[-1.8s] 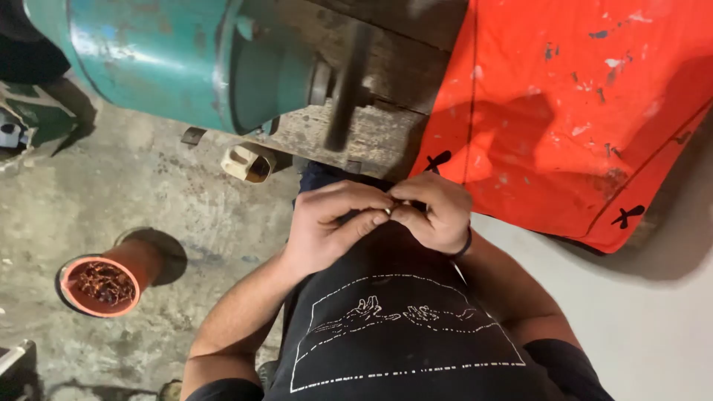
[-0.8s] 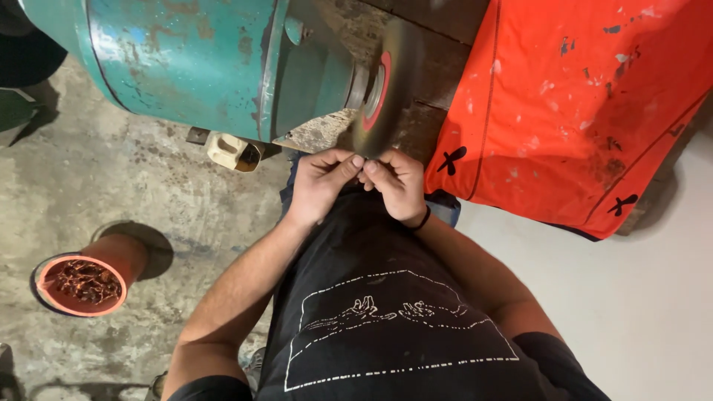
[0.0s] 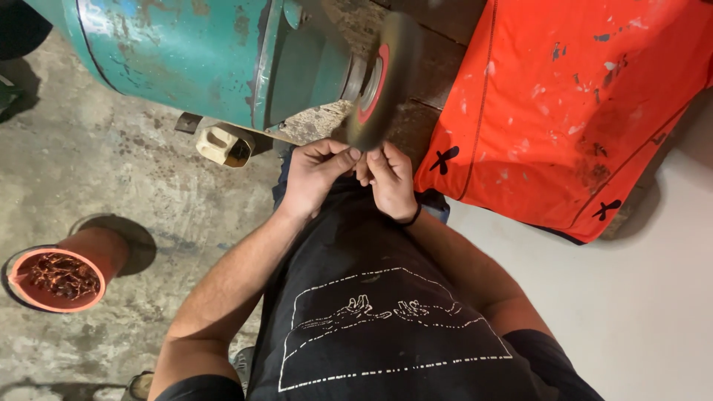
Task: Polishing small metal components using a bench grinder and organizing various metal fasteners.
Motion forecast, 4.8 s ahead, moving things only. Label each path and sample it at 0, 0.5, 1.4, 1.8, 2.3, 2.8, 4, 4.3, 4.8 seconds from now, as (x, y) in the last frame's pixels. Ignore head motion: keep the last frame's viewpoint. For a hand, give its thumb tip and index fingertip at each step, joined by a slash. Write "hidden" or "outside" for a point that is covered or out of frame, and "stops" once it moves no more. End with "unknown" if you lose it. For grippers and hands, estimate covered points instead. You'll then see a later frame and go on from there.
small metal screw: (363, 153) (359, 154) (362, 174) (358, 167) (359, 151) (364, 149) (359, 158) (360, 151) (363, 145)
left hand: (353, 152)/(356, 158) (350, 155)/(353, 161) (350, 182)/(354, 170) (348, 173)/(354, 166) (347, 155)/(352, 156) (354, 152)/(357, 150) (350, 164)/(351, 167) (351, 159)/(348, 151) (355, 147)/(350, 148)
right hand: (374, 149)/(360, 157) (370, 154)/(364, 164) (365, 180)/(366, 179) (370, 168)/(366, 168) (371, 153)/(362, 153) (377, 141)/(368, 148) (368, 156)/(365, 157) (373, 149)/(365, 147) (377, 137)/(369, 143)

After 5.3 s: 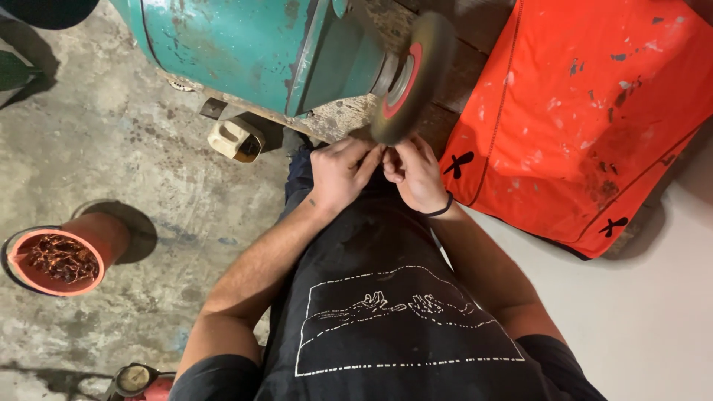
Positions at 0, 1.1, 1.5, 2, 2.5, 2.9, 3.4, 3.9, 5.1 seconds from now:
small metal screw: (389, 146) (382, 147) (384, 148) (379, 153) (383, 149) (386, 149) (376, 160) (324, 188) hidden
left hand: (379, 147)/(373, 148) (374, 148)/(370, 148) (376, 147)/(371, 148) (371, 157)/(370, 152) (377, 150)/(370, 150) (382, 150)/(370, 155) (368, 166)/(365, 164) (314, 188)/(321, 190) (265, 226)/(265, 221)
right hand: (399, 138)/(391, 140) (396, 139)/(391, 150) (395, 139)/(393, 150) (392, 149)/(387, 151) (396, 140)/(387, 147) (400, 138)/(392, 148) (384, 159)/(379, 161) (323, 201)/(326, 193) (342, 229)/(342, 218)

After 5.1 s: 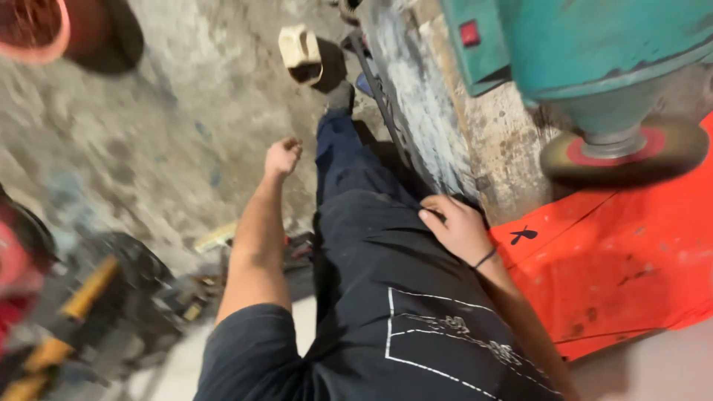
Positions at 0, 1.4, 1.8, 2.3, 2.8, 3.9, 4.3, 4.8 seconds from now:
small metal screw: hidden hidden hidden hidden hidden (534, 235) (497, 162) (511, 149)
left hand: (299, 147)/(300, 143) (288, 166)/(294, 166) (294, 161)/(298, 156) (260, 183)/(259, 185) (314, 123)/(320, 122) (526, 233)/(527, 229) (489, 157)/(492, 156) (512, 149)/(513, 142)
right hand: (424, 212)/(426, 202) (276, 84)/(277, 79) (287, 75)/(292, 76) (324, 143)/(330, 145) (488, 268)/(487, 265) (536, 241)/(548, 234) (501, 171)/(509, 167) (511, 157)/(514, 153)

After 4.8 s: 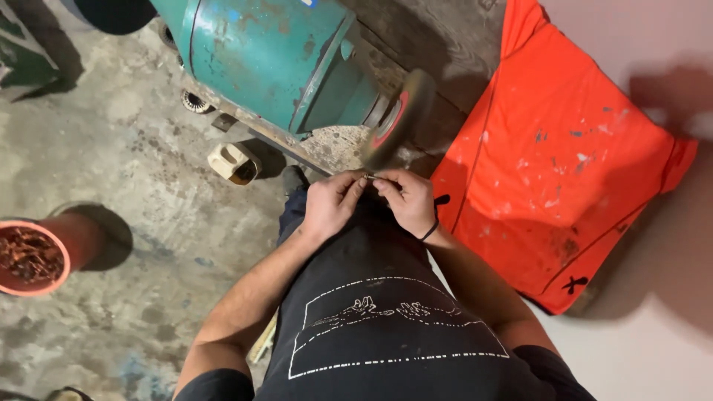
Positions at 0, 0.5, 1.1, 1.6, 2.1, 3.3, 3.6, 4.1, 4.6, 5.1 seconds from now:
small metal screw: (370, 177) (373, 169) (372, 169) (375, 169) (375, 169) (370, 169) (374, 171) (363, 181) (357, 189) (366, 174)
left hand: (364, 180)/(365, 172) (366, 181)/(365, 175) (368, 176)/(366, 176) (369, 179)/(367, 180) (368, 178)/(365, 182) (365, 173)/(362, 168) (368, 175)/(364, 172) (357, 189)/(356, 181) (352, 198)/(353, 184) (358, 178)/(361, 177)
right hand: (378, 181)/(379, 175) (383, 172)/(382, 171) (388, 166)/(383, 168) (390, 162)/(383, 170) (390, 161)/(383, 175) (368, 179)/(367, 189) (371, 180)/(365, 187) (358, 188)/(354, 180) (371, 191)/(368, 195) (379, 178)/(372, 184)

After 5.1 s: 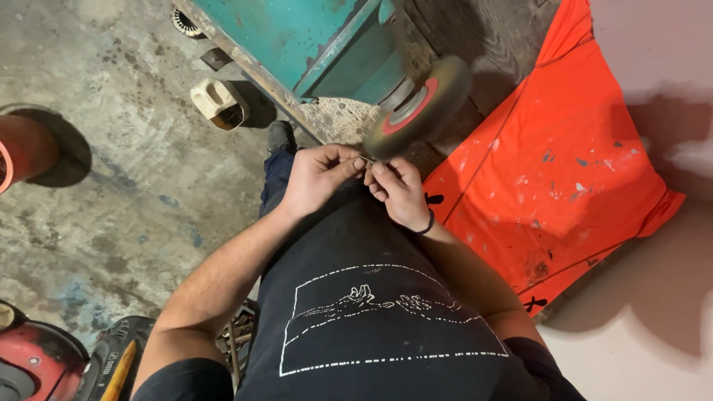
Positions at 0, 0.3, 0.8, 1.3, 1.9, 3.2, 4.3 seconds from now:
left hand: (357, 162)/(360, 161) (364, 155)/(363, 157) (369, 158)/(367, 161) (369, 158)/(367, 162) (370, 159)/(367, 162) (211, 148)/(215, 146) (312, 163)/(301, 167)
right hand: (379, 166)/(370, 170) (383, 160)/(377, 165) (385, 162)/(382, 160) (385, 160)/(392, 157) (387, 159)/(390, 155) (337, 188)/(336, 176) (459, 189)/(463, 181)

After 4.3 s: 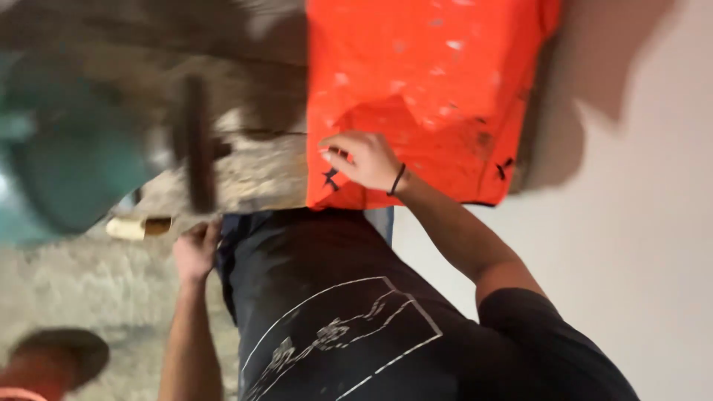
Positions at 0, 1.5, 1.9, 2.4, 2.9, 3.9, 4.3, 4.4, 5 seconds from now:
small metal screw: hidden (229, 207) (238, 203) (239, 200) (239, 197) (232, 208) (229, 204) (228, 204) (233, 201)
left hand: (218, 223)/(215, 231) (229, 214)/(230, 205) (231, 209)/(234, 207) (224, 209)/(227, 214) (221, 210)/(225, 215) (228, 218)/(225, 211) (224, 213)/(219, 209) (222, 213)/(216, 210) (223, 212)/(222, 213)
right hand: (329, 154)/(328, 143) (235, 212)/(235, 203) (242, 205)/(245, 202) (250, 196)/(250, 202) (255, 191)/(257, 203) (239, 210)/(238, 203) (239, 198)/(240, 197) (239, 197)/(241, 197) (247, 183)/(248, 192)

